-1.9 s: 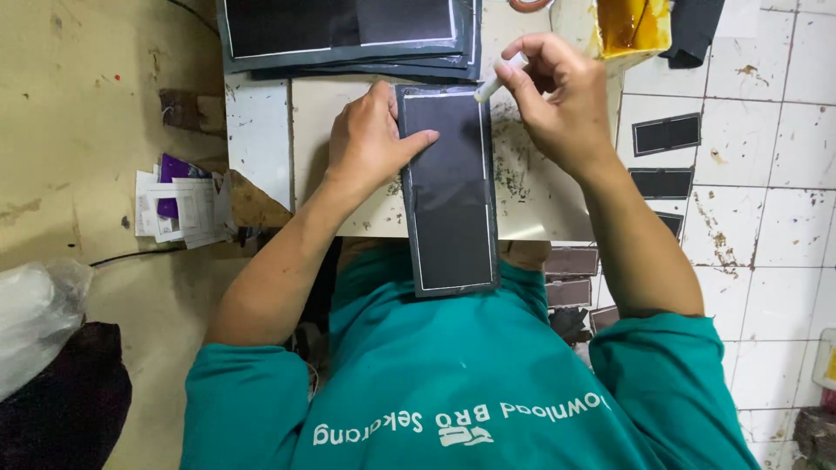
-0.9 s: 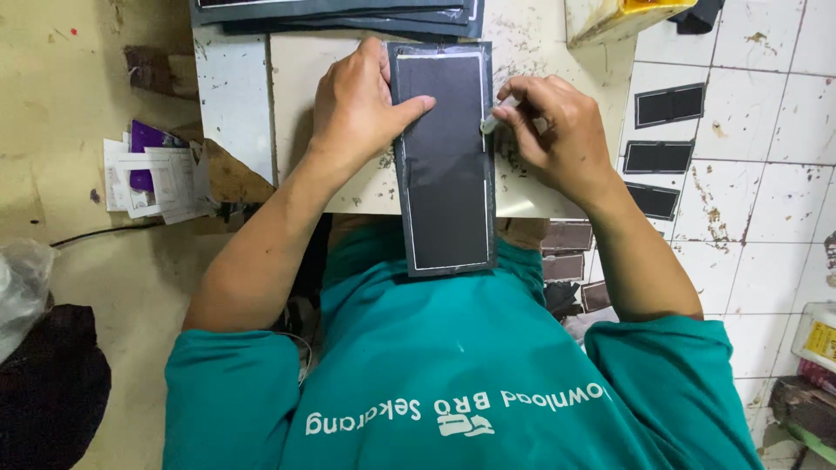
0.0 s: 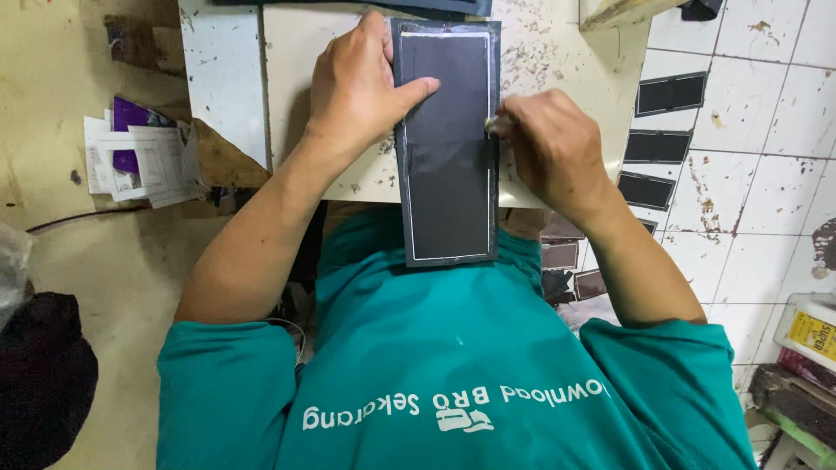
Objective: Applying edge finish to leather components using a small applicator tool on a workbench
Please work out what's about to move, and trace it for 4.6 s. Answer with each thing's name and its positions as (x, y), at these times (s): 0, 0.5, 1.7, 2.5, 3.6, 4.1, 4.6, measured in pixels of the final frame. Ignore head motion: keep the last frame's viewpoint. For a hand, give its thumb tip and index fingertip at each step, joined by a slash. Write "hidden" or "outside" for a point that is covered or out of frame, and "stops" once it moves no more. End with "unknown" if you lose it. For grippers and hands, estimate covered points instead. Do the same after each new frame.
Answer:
black leather panel with white outline: (447, 145) (448, 142) (426, 88) (429, 89) (430, 93) stops
small white applicator stick: (498, 124) (510, 162) (639, 45) (486, 72) (490, 84) (490, 155) (527, 169)
left hand: (435, 83)/(383, 61) (435, 83)/(382, 56) (400, 28)/outside (410, 26)/outside (409, 28)/outside (408, 26)/outside (409, 24)/outside
right hand: (501, 117)/(503, 108) (514, 164)/(510, 151) (649, 28)/(645, 18) (489, 67)/(486, 58) (492, 78)/(495, 71) (496, 157)/(495, 144) (520, 168)/(514, 161)

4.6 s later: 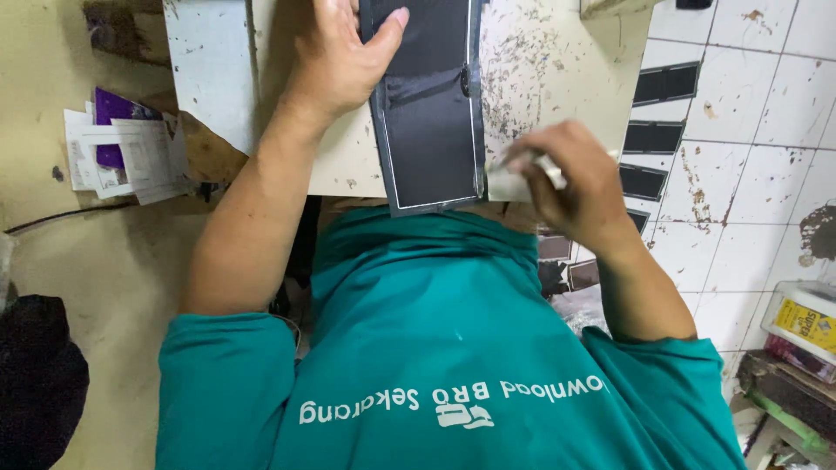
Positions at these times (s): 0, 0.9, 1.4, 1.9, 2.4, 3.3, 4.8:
black leather panel with white outline: (427, 86) (426, 83) (425, 91) (422, 84) (388, 115) (377, 132) (381, 130)
small white applicator stick: (525, 163) (488, 95) (485, 182) (590, 157) outside (527, 60) (520, 81)
left hand: (403, 12)/outside (402, 15)/outside (399, 19)/outside (398, 4)/outside (333, 136)/(316, 104) (326, 182)/(303, 144) (456, 127)/(438, 46)
right hand: (518, 161)/(511, 154) (490, 87)/(494, 81) (489, 187)/(490, 175) (613, 157)/(600, 150) outside (531, 54)/(531, 48) (527, 79)/(531, 66)

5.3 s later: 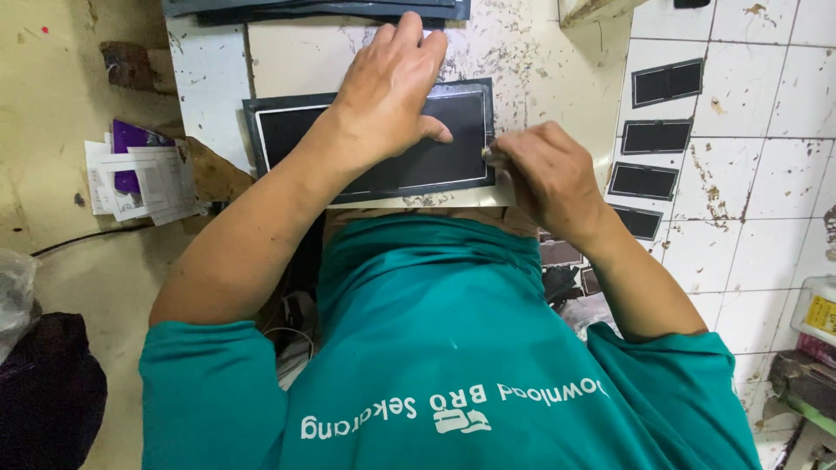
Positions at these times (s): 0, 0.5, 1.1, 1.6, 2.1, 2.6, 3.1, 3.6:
black leather panel with white outline: (374, 146) (374, 145) (427, 149) (412, 138) (420, 153) (420, 153) (419, 147) (420, 146)
small white applicator stick: (494, 154) (501, 180) outside outside (478, 19) (461, 24) (465, 122) (484, 176)
left hand: (448, 143)/(425, 67) (448, 139)/(420, 79) (432, 105)/(426, 25) (401, 54)/(357, 33) (408, 77)/(349, 60) (408, 80)/(350, 51) (410, 79)/(351, 46) (406, 76)/(357, 14)
right hand: (501, 158)/(496, 146) (511, 182)/(499, 172) outside outside (482, 7)/(480, 4) (464, 10)/(465, 1) (475, 113)/(469, 104) (494, 173)/(485, 165)

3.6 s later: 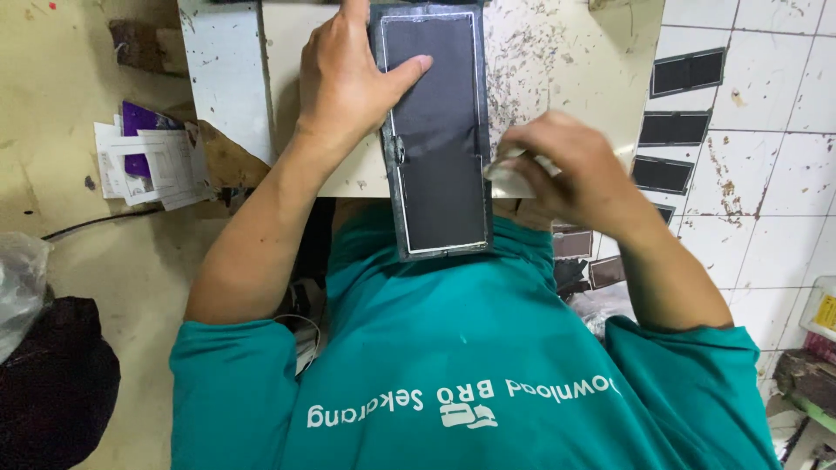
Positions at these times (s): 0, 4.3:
black leather panel with white outline: (436, 133) (415, 70)
small white applicator stick: (503, 166) (589, 92)
left hand: (424, 59)/outside outside
right hand: (513, 163)/(504, 154) (605, 108)/(605, 117)

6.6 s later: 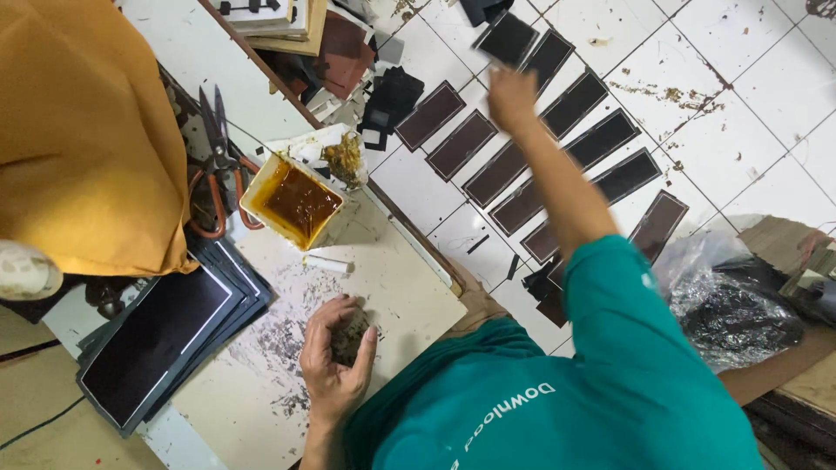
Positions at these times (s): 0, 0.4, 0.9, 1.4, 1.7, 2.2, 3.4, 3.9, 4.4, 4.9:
black leather panel with white outline: (506, 42) (490, 66) stops
small white applicator stick: (328, 264) (328, 264) (328, 264) (328, 264) (328, 264) (328, 264) (319, 264) (281, 192) (286, 200) outside
black leather panel with white outline: (157, 339) (157, 339) (157, 339) (157, 339) (157, 339) (157, 339) (150, 330) (152, 349) (195, 449) (274, 402)
left hand: (373, 327)/(355, 312) (367, 329)/(351, 316) (349, 338)/(341, 322) outside/(312, 416) outside outside (191, 329)/(120, 293) (197, 340)/(108, 312) (195, 443)/(182, 402) (297, 375)/(264, 352)
right hand: (495, 93)/(492, 78) (423, 222)/(441, 234) (456, 305)/(407, 268) outside outside outside (312, 277)/(312, 260) (277, 202)/(269, 181) (275, 202)/(268, 193) outside/(258, 464)

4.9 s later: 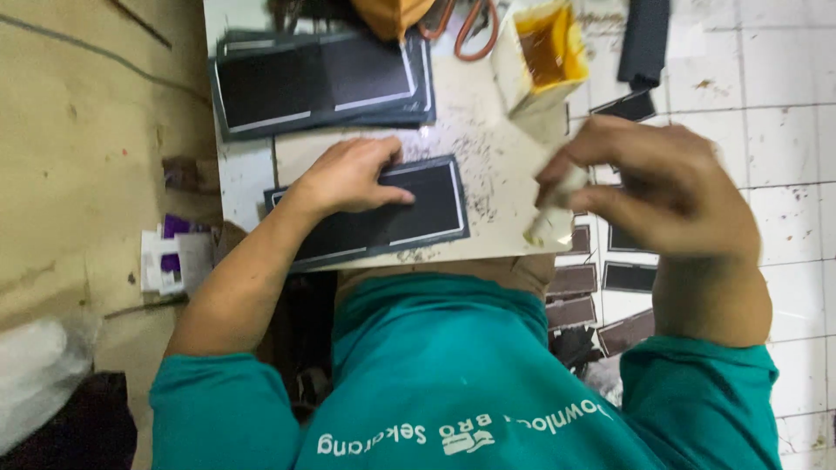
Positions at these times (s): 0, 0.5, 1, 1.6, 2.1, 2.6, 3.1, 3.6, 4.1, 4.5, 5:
small white applicator stick: (554, 206) (467, 149) (462, 157) (463, 207) (501, 213) (469, 196) (457, 220) (596, 32) (548, 42) (510, 176) (456, 108)
black leather panel with white outline: (368, 213) (367, 215) (367, 211) (366, 210) (363, 211) (358, 214) (359, 211) (405, 212) (414, 213) (423, 218) (423, 218)
left hand: (408, 204)/(391, 166) (421, 215)/(392, 166) (422, 213)/(390, 166) (422, 213)/(392, 165) (421, 211)/(390, 163) (403, 199)/(388, 170) (404, 197)/(388, 167) (395, 178)/(383, 136) (396, 164)/(362, 144) (412, 173)/(365, 150) (414, 177)/(366, 152)
right hand: (568, 206)/(551, 180) (469, 142)/(464, 131) (465, 151)/(460, 143) (466, 206)/(465, 199) (502, 211)/(500, 200) (474, 195)/(470, 189) (464, 219)/(455, 217) (614, 28)/(607, 18) (552, 34)/(542, 26) (514, 173)/(502, 160) (460, 99)/(453, 90)

